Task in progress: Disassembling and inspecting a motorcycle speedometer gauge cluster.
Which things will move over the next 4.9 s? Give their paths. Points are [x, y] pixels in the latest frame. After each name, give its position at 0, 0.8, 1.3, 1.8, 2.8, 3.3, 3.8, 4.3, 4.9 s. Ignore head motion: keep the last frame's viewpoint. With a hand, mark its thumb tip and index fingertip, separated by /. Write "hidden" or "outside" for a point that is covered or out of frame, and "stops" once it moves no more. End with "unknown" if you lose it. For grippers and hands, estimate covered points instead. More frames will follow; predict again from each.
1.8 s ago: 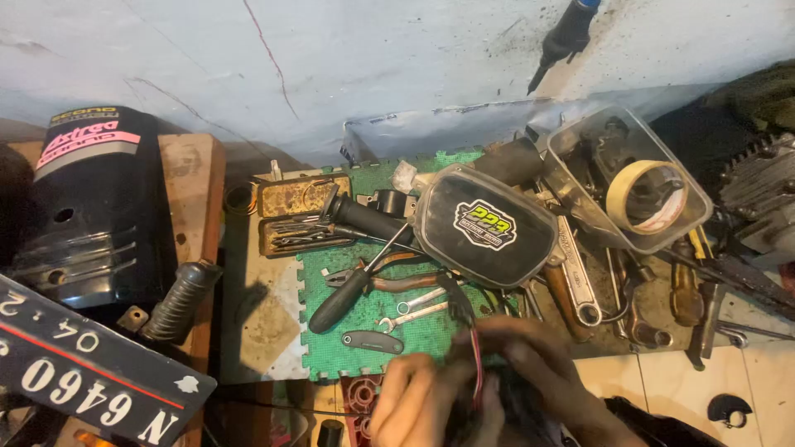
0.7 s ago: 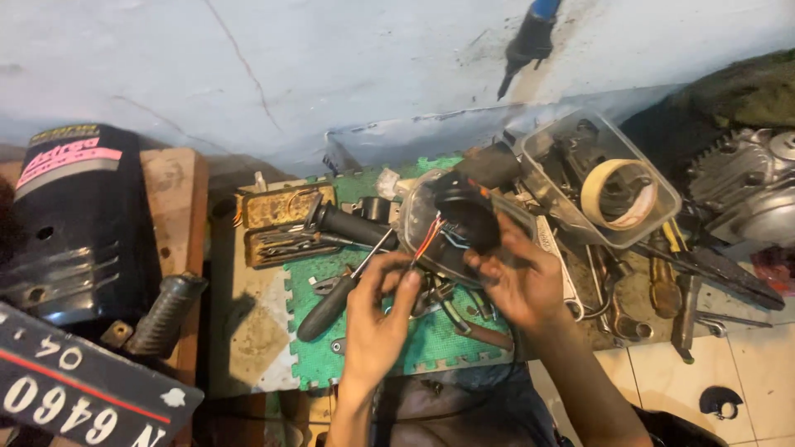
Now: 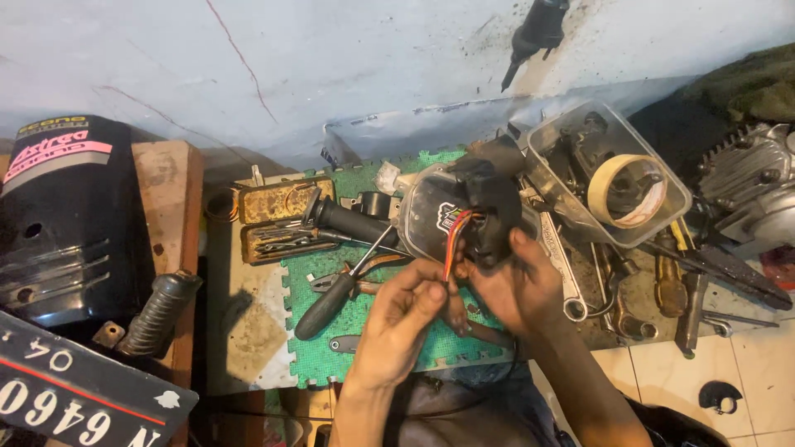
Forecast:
black handlebar switch housing with colored wires: [492, 217] [490, 219] [487, 223] [515, 220] [462, 252] [453, 268] [440, 278] [460, 265] [462, 281]
left hand: [439, 290]/[452, 288] [427, 302]/[418, 292] [416, 281]/[423, 279] [434, 305]/[444, 296] [452, 296]/[465, 297] [412, 279]/[416, 251] [410, 283]/[400, 279] [412, 294]/[400, 285] [415, 303]/[399, 267]
right hand: [521, 230]/[472, 223] [522, 226]/[470, 220] [520, 223]/[470, 218] [553, 215]/[494, 215] [500, 229]/[457, 257] [484, 212]/[457, 248] [465, 311]/[487, 240] [473, 323]/[499, 224] [482, 329]/[499, 228]

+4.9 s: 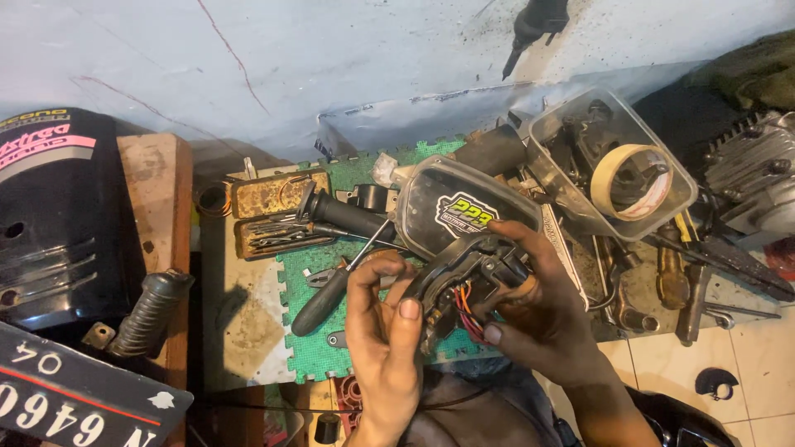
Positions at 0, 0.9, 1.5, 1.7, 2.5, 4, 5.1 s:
black handlebar switch housing with colored wires: [462, 279] [457, 284] [456, 290] [456, 290] [456, 297] [436, 311] [457, 348]
left hand: [413, 303]/[396, 265] [422, 319]/[430, 250] [446, 352]/[427, 251] [452, 358]/[425, 253] [458, 369]/[416, 259] [378, 343]/[427, 266] [394, 409]/[447, 321]
right hand: [483, 329]/[501, 223] [493, 332]/[497, 222] [512, 319]/[497, 223] [503, 336]/[495, 227] [495, 328]/[525, 276] [444, 362]/[467, 321] [467, 404]/[449, 367]

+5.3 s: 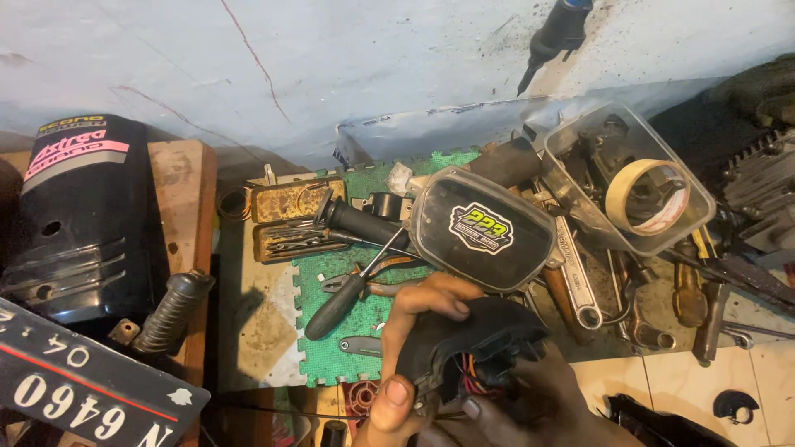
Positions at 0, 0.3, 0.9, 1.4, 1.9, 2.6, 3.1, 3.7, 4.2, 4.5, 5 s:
black handlebar switch housing with colored wires: [470, 344] [476, 345] [469, 311] [458, 308] [463, 312] [294, 277] [310, 277] [321, 288] [327, 284] [340, 285] [307, 291]
speedometer cluster with 223 sticker and cream back: [482, 228] [482, 228] [482, 228] [482, 228] [482, 228] [482, 228] [482, 228] [482, 228] [479, 229] [482, 229] [534, 216]
left hand: [400, 384]/[458, 310] [408, 383]/[466, 307] [414, 319]/[450, 269] [419, 333]/[440, 271] [409, 335]/[443, 276] [241, 339]/[263, 268] [257, 311]/[287, 258] [289, 344]/[292, 268] [287, 303]/[301, 264] [302, 300]/[318, 260] [246, 301]/[289, 259]
right hand: [480, 404]/[469, 349] [486, 407]/[473, 344] [509, 355]/[504, 343] [505, 337]/[505, 331] [502, 348]/[503, 342] [494, 345]/[503, 291] [463, 311]/[454, 289] [467, 317]/[465, 297] [486, 296]/[497, 209] [493, 289]/[511, 210] [571, 297]/[558, 246]

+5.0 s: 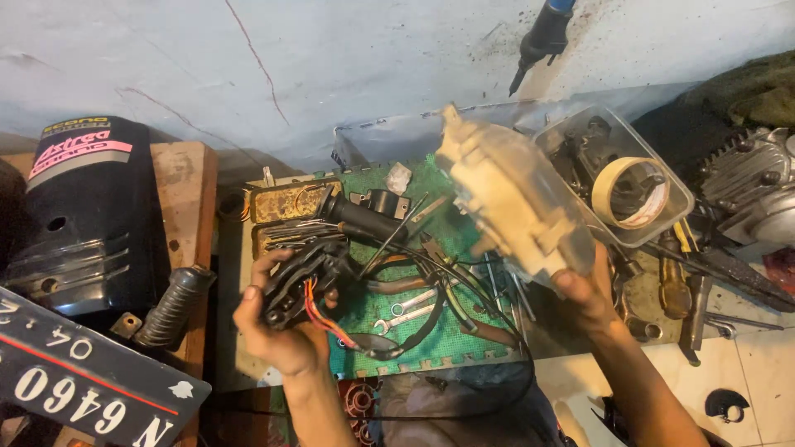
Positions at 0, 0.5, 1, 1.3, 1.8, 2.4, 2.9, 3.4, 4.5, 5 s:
black handlebar switch housing with colored wires: [304, 281] [279, 346] [371, 305] [400, 287] [418, 269] [428, 249] [433, 226] [440, 222] hidden hidden
speedometer cluster with 223 sticker and cream back: [515, 201] [496, 210] [524, 190] [507, 187] [514, 190] [557, 197] [599, 186] [560, 167] [424, 239] [420, 235]
left hand: [247, 289]/[287, 251] [229, 348]/[262, 313] [350, 290]/[360, 283] [373, 288]/[388, 266] [407, 260]/[407, 227] [418, 234]/[420, 212] [429, 238]/[422, 197] [454, 270]/[454, 230] [404, 294]/[390, 250] [411, 309]/[405, 290]
right hand: [554, 283]/[542, 237] [538, 263]/[516, 228] [568, 260]/[549, 216] [581, 253]/[554, 205] [605, 254]/[558, 206] [645, 286]/[604, 231] [661, 284]/[640, 203] [651, 239]/[609, 183] [506, 206]/[469, 206] [493, 247]/[492, 194]

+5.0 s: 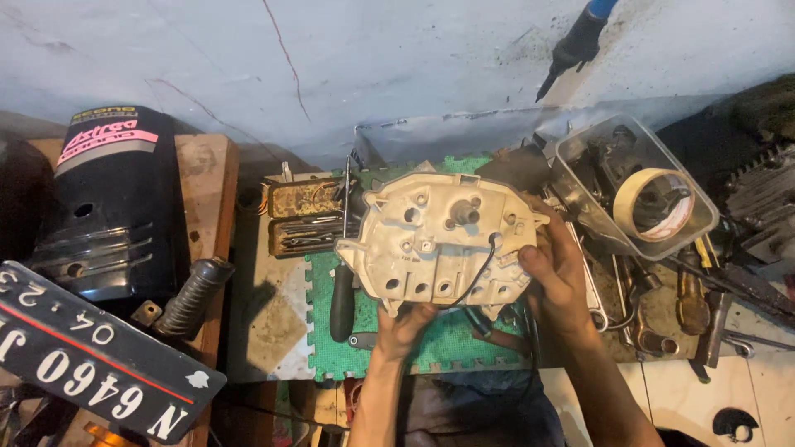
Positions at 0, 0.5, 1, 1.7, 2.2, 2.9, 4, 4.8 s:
speedometer cluster with 223 sticker and cream back: [445, 238] [453, 206] [453, 205] [438, 205] [404, 209] [414, 212] [400, 223] [446, 258]
long screwdriver with black handle: [343, 286] [343, 286] [343, 286] [343, 286] [343, 286] [351, 290] [696, 379] [586, 284]
left hand: [428, 312]/[422, 293] [448, 311]/[445, 293] [499, 333]/[504, 300] [424, 247]/[429, 238] [407, 232]/[386, 207] [402, 238]/[397, 227] [388, 239]/[377, 209] [461, 287]/[467, 294]
right hand: [523, 255]/[523, 201] [537, 238]/[565, 181] [532, 232]/[552, 182] [515, 247]/[534, 191] [518, 340]/[520, 327] [358, 314]/[349, 304] outside/[764, 366] [557, 292]/[551, 279]

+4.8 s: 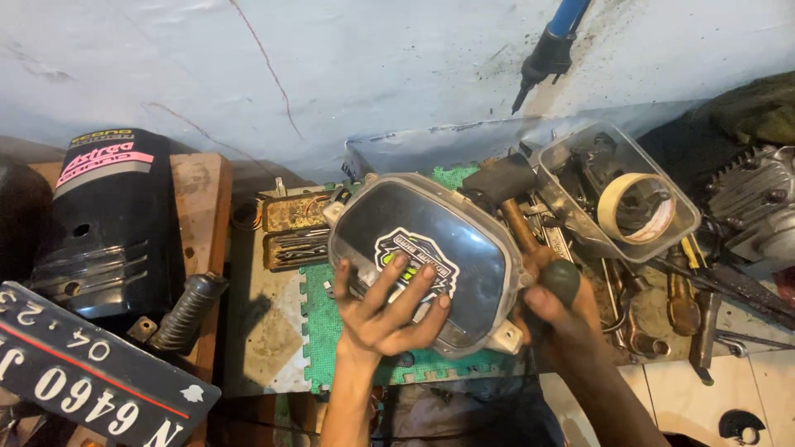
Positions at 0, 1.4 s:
speedometer cluster with 223 sticker and cream back: [425, 263] [474, 291]
long screwdriver with black handle: [556, 283] [584, 282]
left hand: [441, 291]/[445, 298] [428, 331]/[397, 277]
right hand: [535, 293]/[531, 280] [556, 293]/[556, 259]

